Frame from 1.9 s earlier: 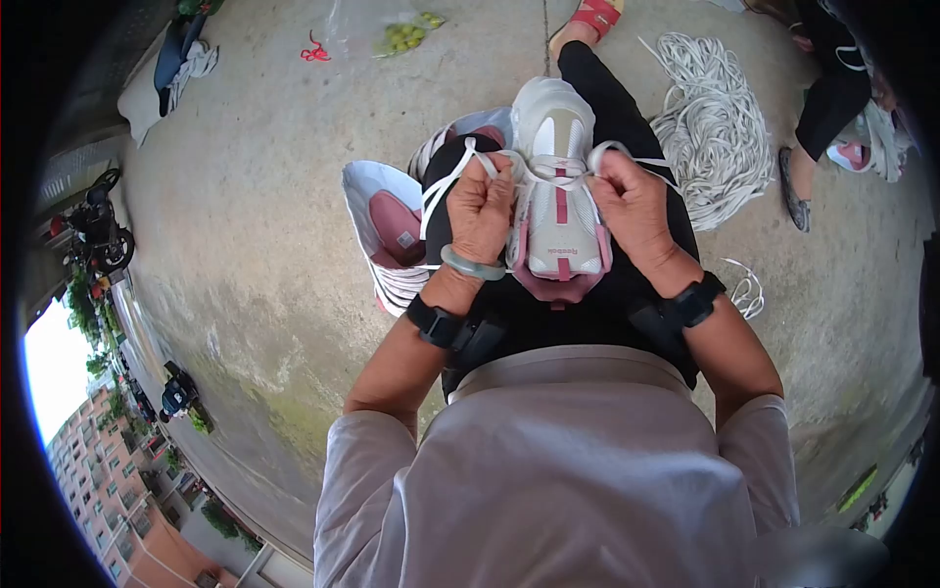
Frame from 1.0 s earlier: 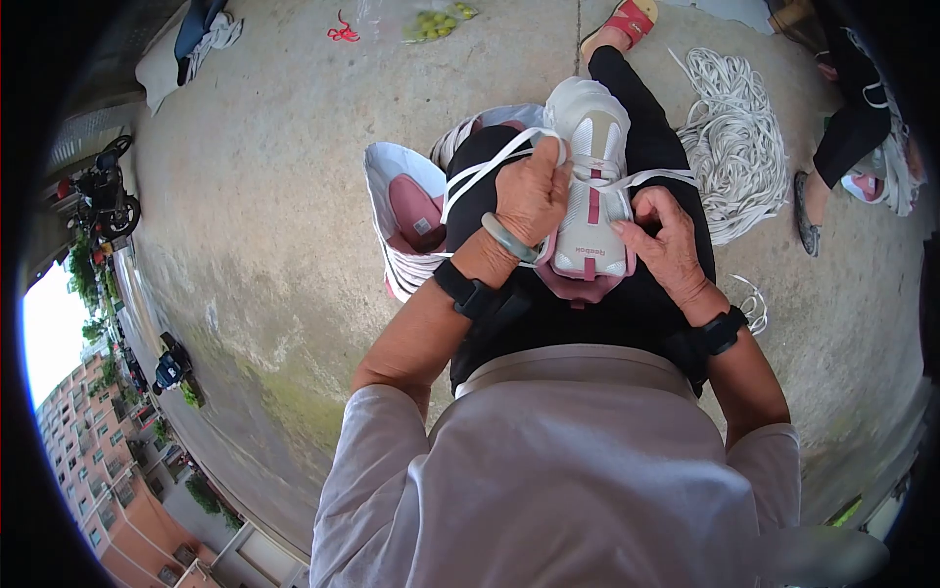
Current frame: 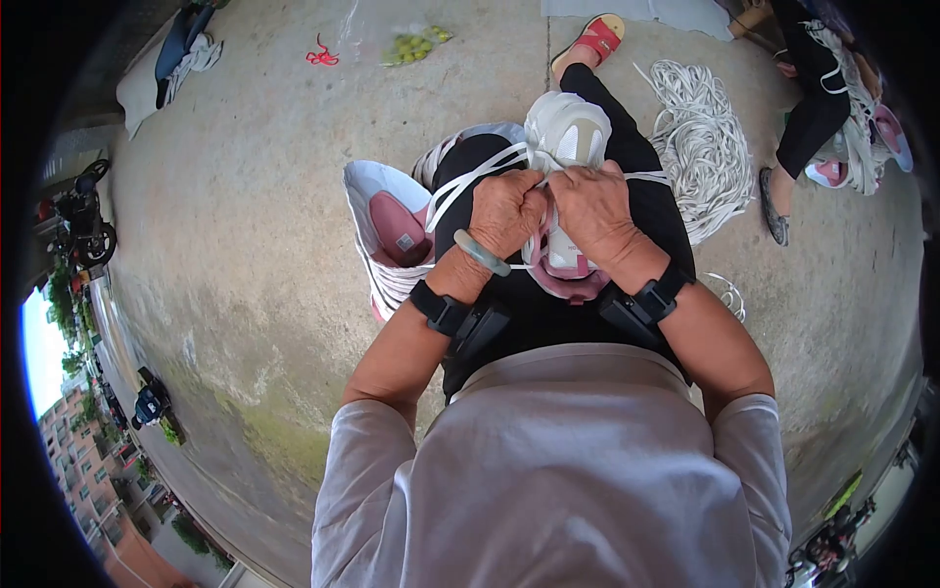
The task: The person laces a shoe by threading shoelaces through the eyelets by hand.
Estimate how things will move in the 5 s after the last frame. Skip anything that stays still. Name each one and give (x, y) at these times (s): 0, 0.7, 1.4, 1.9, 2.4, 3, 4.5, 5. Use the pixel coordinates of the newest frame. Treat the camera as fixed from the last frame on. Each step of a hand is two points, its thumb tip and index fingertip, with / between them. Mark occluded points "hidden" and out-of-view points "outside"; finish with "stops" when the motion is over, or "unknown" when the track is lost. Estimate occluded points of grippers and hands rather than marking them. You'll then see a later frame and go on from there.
white and pink sneaker upper: (567, 184) (574, 202) (577, 196) (579, 188) (576, 188) (569, 197) stops
white shoelace: (545, 166) (583, 184) (574, 181) (587, 185) (569, 177) (575, 188) (609, 179) (610, 178)
left hand: (539, 195)/(546, 177) (544, 207)/(545, 185) (530, 171)/(543, 149) (565, 209)/(571, 204) (507, 142)/(527, 148) (549, 201)/(544, 170) (592, 202)/(589, 189) (600, 194)/(586, 169)
right hand: (557, 188)/(560, 190) (769, 349)/(773, 353) (623, 233)/(625, 205) (604, 212)/(604, 178) (612, 209)/(616, 199) (711, 312)/(714, 313) (616, 208)/(604, 180) (612, 205)/(605, 190)

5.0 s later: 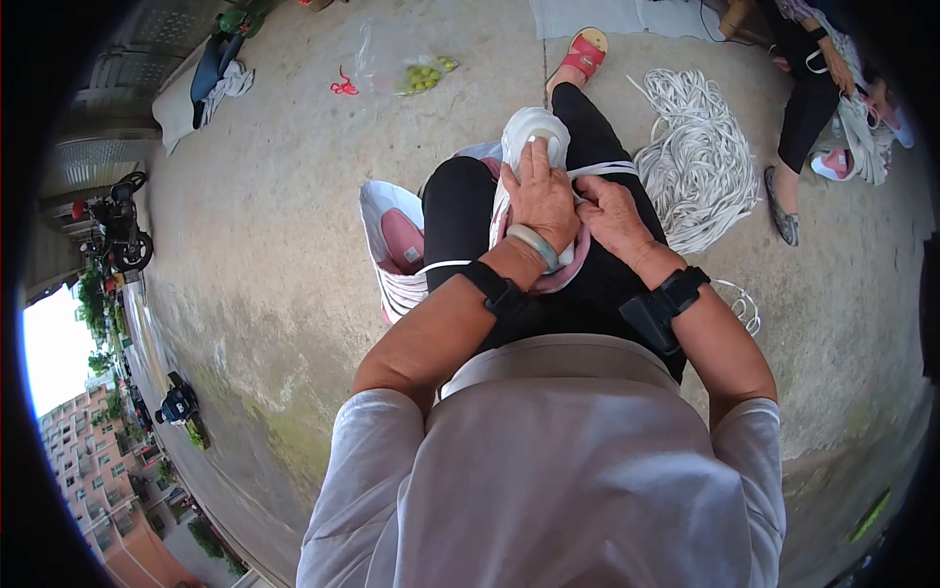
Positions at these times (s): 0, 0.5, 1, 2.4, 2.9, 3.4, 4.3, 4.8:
white shoelace: (577, 176) (540, 189) (534, 186) (539, 190) (545, 190) (548, 186) (546, 188) (558, 183)
left hand: (568, 192)/(555, 172) (292, 313)/(284, 310) (474, 199)/(469, 188) (498, 216)/(482, 219) (499, 213)/(480, 217) (495, 230)/(486, 233) (357, 244)/(340, 256) (372, 205)/(376, 195)
right hand: (580, 201)/(574, 189) (569, 219)/(586, 205) (583, 179)/(582, 166) (581, 198)/(604, 214) (584, 191)/(607, 211) (576, 188)/(608, 203) (595, 221)/(600, 218) (649, 209)/(644, 201)

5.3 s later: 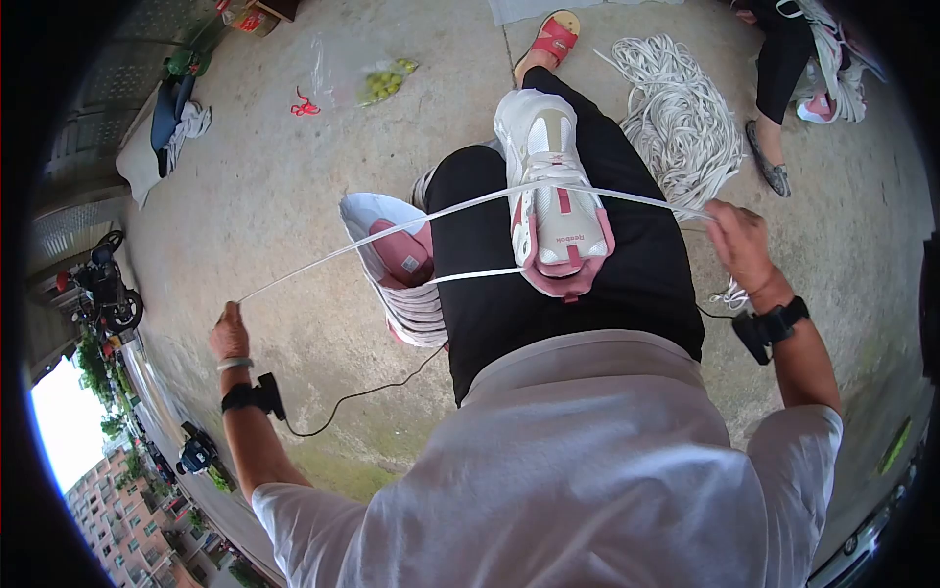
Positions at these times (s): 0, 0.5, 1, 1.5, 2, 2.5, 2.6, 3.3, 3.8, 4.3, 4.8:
white shoelace: (552, 179) (547, 188) (548, 180) (549, 171) (552, 172) (549, 173) (549, 172) (541, 172) (526, 173) (537, 182) (548, 179)
left hand: (235, 307)/(234, 309) (153, 340)/(156, 339) (450, 269)/(433, 295) (499, 152)/(512, 167) (496, 182)/(503, 184) (503, 202)/(508, 205) (499, 199)/(503, 207) (517, 188)/(512, 181) (537, 213)/(517, 182) (524, 206)/(519, 185) (508, 188)/(493, 185)
right hand: (706, 222)/(710, 205) (919, 258)/(916, 236) (668, 234)/(656, 239) (591, 166)/(581, 167) (594, 173)/(584, 171) (594, 178)/(589, 179) (594, 184)/(593, 185) (594, 191)/(604, 195) (556, 202)/(556, 194) (588, 215)/(595, 216) (712, 252)/(712, 240)

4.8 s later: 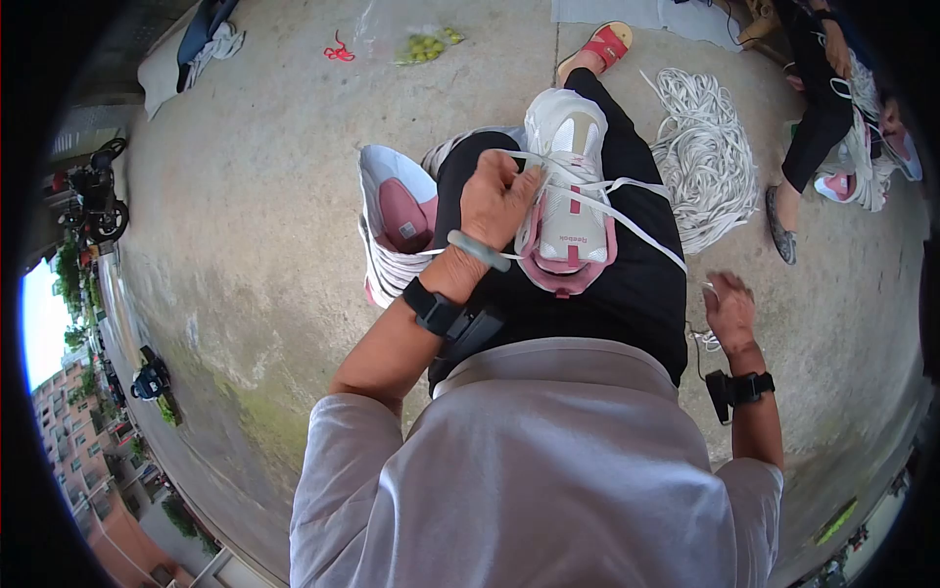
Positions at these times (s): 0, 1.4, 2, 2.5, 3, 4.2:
white shoelace: (571, 179) (570, 186) (604, 191) (603, 188) (614, 192) (578, 188)
left hand: (533, 177)/(518, 171) (524, 181)/(526, 173) (590, 194)/(592, 184) (583, 208)/(588, 195) (597, 203)/(600, 193) (545, 200)/(531, 197)
right hand: (709, 290)/(712, 279) (765, 292)/(765, 287) (611, 244)/(630, 200) (611, 221)/(608, 195) (605, 223)/(608, 185) (622, 193)/(623, 183)

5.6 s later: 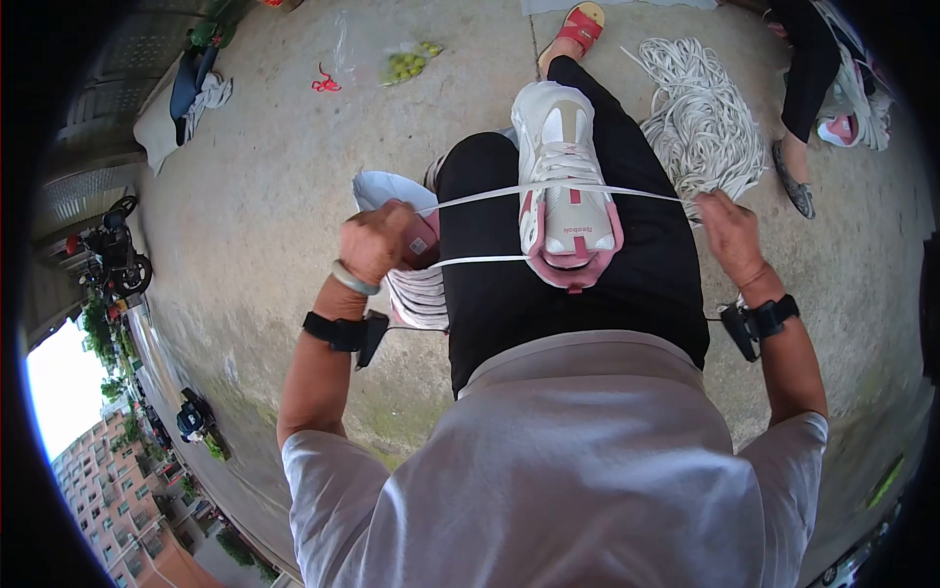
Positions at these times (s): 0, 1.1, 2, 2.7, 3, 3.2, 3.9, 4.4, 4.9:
left hand: (408, 223)/(411, 212) (513, 231)/(505, 249) (492, 177)/(496, 178) (514, 187)/(515, 205) (524, 185)/(523, 201) (518, 182)/(520, 195) (508, 182)/(516, 193) (509, 184)/(516, 194) (509, 186)/(513, 201)
right hand: (701, 209)/(697, 199) (628, 226)/(617, 215) (612, 191)/(609, 195) (608, 169)/(603, 170) (602, 170)/(600, 173) (603, 171)/(602, 174) (603, 172)/(605, 182) (604, 177)/(603, 180) (596, 185)/(606, 191)

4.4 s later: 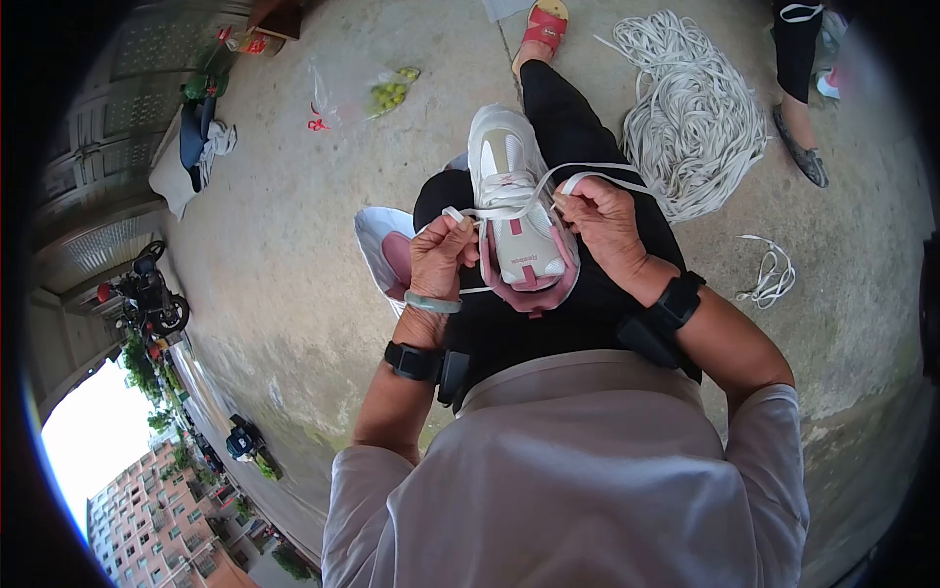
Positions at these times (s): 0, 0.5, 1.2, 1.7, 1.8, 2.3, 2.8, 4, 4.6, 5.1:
white and pink sneaker upper: (515, 212) (518, 209) (521, 207) (521, 207) (514, 211) (510, 210) (519, 207) (517, 209) (528, 233) (540, 352)
white shoelace: (511, 203) (509, 197) (504, 196) (502, 200) (492, 207) (478, 210) (543, 195) (516, 212) (582, 238) outside
left hand: (464, 221)/(473, 228) (463, 223)/(470, 238) (472, 223)/(476, 236) (481, 229)/(459, 219) (495, 244)/(464, 217) (478, 240)/(477, 218) (491, 242)/(485, 222) (474, 201)/(480, 207) (566, 255)/(571, 239) (438, 493)/(513, 310)
right hand: (556, 197)/(557, 200) (553, 206)/(564, 209) (564, 236)/(584, 230) (566, 238)/(584, 232) (544, 236)/(555, 229) (499, 229)/(496, 223) (797, 273)/(799, 274) (658, 256)/(659, 250) (609, 270)/(594, 275) unknown

